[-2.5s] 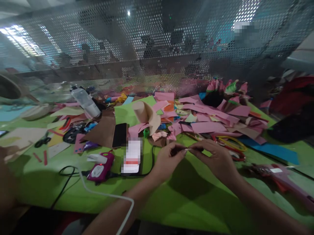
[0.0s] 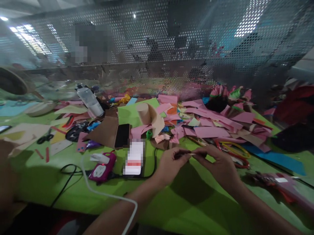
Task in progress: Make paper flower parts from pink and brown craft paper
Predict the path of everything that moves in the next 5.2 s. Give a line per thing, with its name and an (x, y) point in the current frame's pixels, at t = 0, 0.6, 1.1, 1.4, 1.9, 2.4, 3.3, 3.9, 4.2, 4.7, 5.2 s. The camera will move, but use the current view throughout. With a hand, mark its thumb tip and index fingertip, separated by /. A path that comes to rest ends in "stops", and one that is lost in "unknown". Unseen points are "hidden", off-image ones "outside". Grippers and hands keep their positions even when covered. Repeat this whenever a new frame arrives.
left hand: (190, 155)/(191, 155) (188, 153)/(189, 157) (186, 152)/(186, 154) (188, 153)/(187, 156) (190, 154)/(188, 155) (188, 153)/(187, 153) (187, 153)/(186, 155) (188, 154)/(187, 155) (190, 156)/(187, 156) (188, 154)/(186, 155) (188, 154)/(184, 153)

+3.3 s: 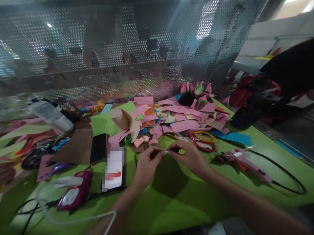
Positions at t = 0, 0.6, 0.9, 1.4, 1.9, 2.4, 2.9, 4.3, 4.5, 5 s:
thin pale paper strip: (165, 152) (165, 152) (164, 153) (165, 152) (166, 152) (166, 154) (162, 151) (171, 146) (169, 147) (165, 151)
pink and brown paper cone flower: (154, 140) (154, 140) (154, 140) (154, 140) (154, 140) (154, 140) (154, 140) (154, 145) (155, 144) (162, 143)
left hand: (163, 153)/(163, 155) (164, 154)/(164, 155) (166, 155)/(165, 155) (164, 153)/(163, 154) (164, 153)/(162, 154) (169, 158)/(169, 152) (166, 152)/(165, 150) (153, 154)/(150, 149) (153, 153)/(150, 148) (161, 154)/(161, 148)
right hand: (166, 152)/(166, 152) (169, 151)/(168, 152) (169, 151)/(168, 152) (168, 151)/(168, 152) (169, 152)/(167, 151) (169, 153)/(166, 154) (171, 148)/(172, 146) (170, 151)/(171, 149) (169, 152)/(169, 151) (168, 154)/(166, 156)

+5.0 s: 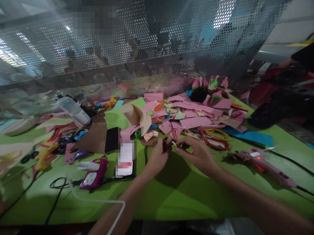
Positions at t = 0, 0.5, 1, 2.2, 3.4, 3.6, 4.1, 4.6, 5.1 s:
left hand: (170, 148)/(170, 142) (173, 151)/(172, 136) (169, 145)/(171, 137) (173, 141)/(175, 138) (171, 141)/(172, 140) (171, 141)/(171, 140) (171, 141)/(171, 139) (174, 144)/(174, 140) (175, 143)/(176, 138)

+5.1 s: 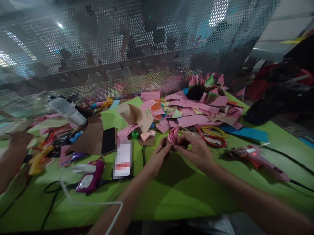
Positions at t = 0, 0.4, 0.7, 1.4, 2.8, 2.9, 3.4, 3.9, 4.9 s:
left hand: (172, 143)/(173, 138) (172, 142)/(173, 139) (167, 140)/(169, 138) (168, 140)/(173, 141) (169, 141)/(173, 145) (167, 139)/(172, 145) (166, 138)/(168, 145) (166, 139)/(168, 143) (169, 140)/(169, 144)

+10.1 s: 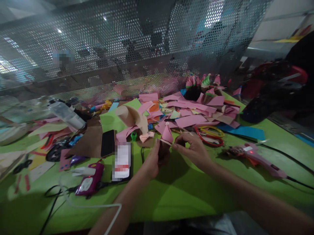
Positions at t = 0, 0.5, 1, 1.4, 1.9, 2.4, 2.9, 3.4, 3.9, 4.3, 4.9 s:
left hand: (159, 137)/(164, 150) (161, 137)/(167, 151) (163, 138)/(167, 151) (161, 137)/(170, 154) (163, 137)/(170, 154) (166, 142)/(171, 142) (167, 142)/(171, 143) (166, 142)/(165, 141) (167, 142)/(169, 144) (169, 143)/(170, 144) (169, 147)/(166, 144)
right hand: (171, 143)/(176, 148) (172, 141)/(178, 146) (169, 147)/(176, 149) (171, 143)/(178, 148) (169, 146)/(177, 149) (170, 145)/(178, 149) (170, 144)/(179, 149) (170, 144)/(178, 149) (170, 144)/(178, 147) (172, 141)/(176, 143) (175, 140)/(178, 136)

